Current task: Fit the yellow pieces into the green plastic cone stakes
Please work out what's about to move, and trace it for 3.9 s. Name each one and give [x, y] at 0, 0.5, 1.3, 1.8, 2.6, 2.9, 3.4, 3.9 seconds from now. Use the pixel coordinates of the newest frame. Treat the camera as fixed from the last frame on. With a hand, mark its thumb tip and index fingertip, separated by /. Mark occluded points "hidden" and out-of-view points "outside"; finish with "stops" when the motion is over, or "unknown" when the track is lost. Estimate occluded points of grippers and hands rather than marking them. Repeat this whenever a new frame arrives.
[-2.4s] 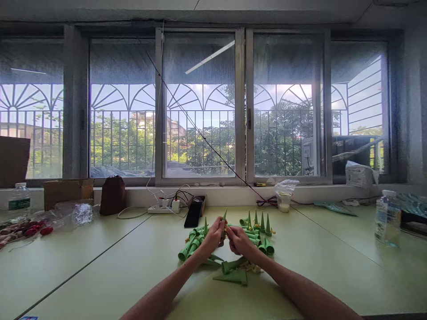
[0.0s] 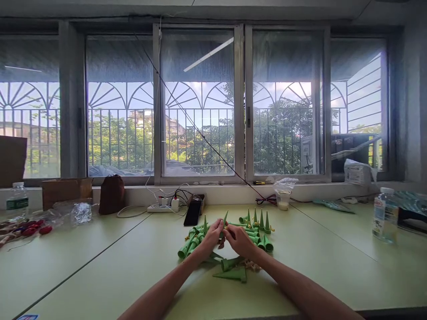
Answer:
green plastic cone stake: [225, 219] [225, 219] [225, 220] [224, 227] [222, 228] hidden hidden hidden
left hand: [227, 221]/[225, 227] [227, 221]/[224, 228] [227, 223]/[224, 230] [225, 232]/[229, 223] [230, 236]/[228, 243] [228, 232]/[226, 241] stops
right hand: [224, 231]/[228, 240] [224, 232]/[229, 241] [224, 231]/[227, 240] [236, 218]/[238, 227] [236, 232]/[233, 237] [237, 234]/[235, 240] stops

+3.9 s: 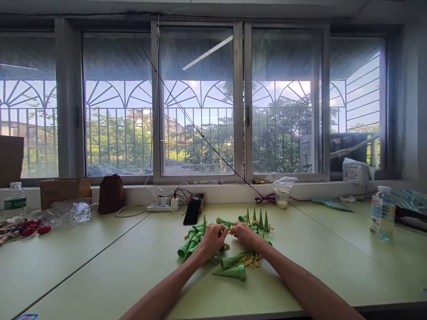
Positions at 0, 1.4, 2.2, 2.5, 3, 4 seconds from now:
left hand: [227, 229]/[224, 239] [227, 240]/[228, 246] [225, 222]/[225, 221] [225, 221]/[225, 220] [226, 222]/[227, 220] [226, 226]/[227, 219]
right hand: [236, 235]/[231, 238] [230, 222]/[226, 226] [230, 223]/[226, 225] [232, 220]/[227, 223] [230, 222]/[226, 226] [229, 226]/[227, 226]

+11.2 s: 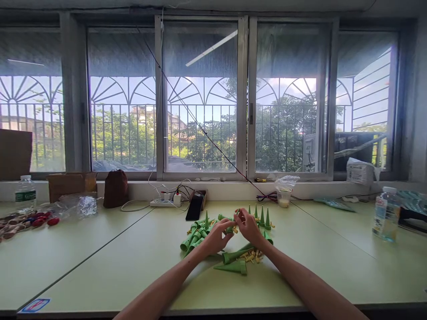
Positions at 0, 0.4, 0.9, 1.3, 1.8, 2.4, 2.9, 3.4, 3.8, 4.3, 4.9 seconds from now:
green plastic cone stake: [231, 227] [242, 216] [257, 215] [257, 215] [256, 215] [256, 215] [257, 215] [257, 215] [257, 214] stops
left hand: [233, 235]/[240, 224] [230, 231]/[238, 218] [230, 229]/[235, 224] [231, 229]/[235, 228] [231, 229]/[235, 231] [231, 229]/[235, 233] stops
right hand: [236, 215]/[235, 214] [244, 207]/[244, 212] [258, 204]/[257, 210] [261, 207]/[259, 210] [260, 209]/[260, 211] [260, 211]/[259, 212] [259, 211]/[260, 210] [259, 213]/[259, 214] [258, 210]/[260, 208] [250, 218]/[249, 217] [251, 225]/[249, 219]

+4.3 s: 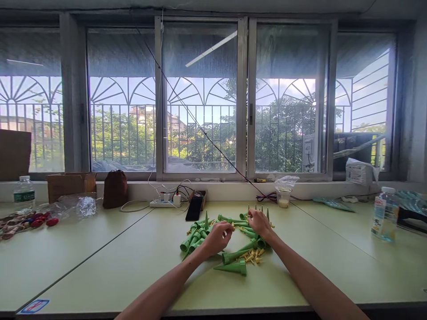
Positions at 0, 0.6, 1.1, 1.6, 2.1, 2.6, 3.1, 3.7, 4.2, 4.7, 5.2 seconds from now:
green plastic cone stake: hidden hidden hidden hidden hidden [246, 223] [240, 222] [235, 220] [226, 217] stops
left hand: [232, 231]/[235, 235] [231, 232]/[236, 235] [232, 232]/[235, 236] [231, 232]/[236, 236] [231, 233]/[236, 236] [231, 233]/[236, 236] [231, 232]/[236, 236] [230, 233]/[236, 224] [232, 234]/[234, 219] stops
right hand: [250, 218]/[249, 217] [251, 225]/[249, 220] [251, 225]/[249, 220] [251, 225]/[250, 221] [250, 226]/[250, 221] [247, 224]/[248, 221] [243, 221]/[245, 221] [239, 216]/[242, 218] [230, 225]/[232, 225] [243, 223]/[241, 226] [243, 231]/[240, 233]

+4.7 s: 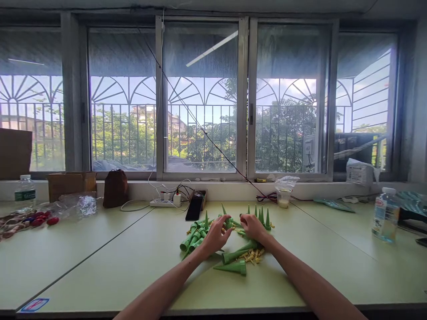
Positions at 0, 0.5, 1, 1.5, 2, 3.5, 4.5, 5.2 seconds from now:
small yellow plastic piece: hidden hidden hidden hidden [240, 230] [231, 218] [229, 221] [230, 223]
right hand: [243, 223]/[241, 225] [243, 231]/[240, 233] [241, 233]/[241, 232] [242, 233]/[241, 232] [242, 232]/[242, 232] [231, 219]/[231, 221] [230, 221]/[231, 225] [230, 223]/[232, 227]

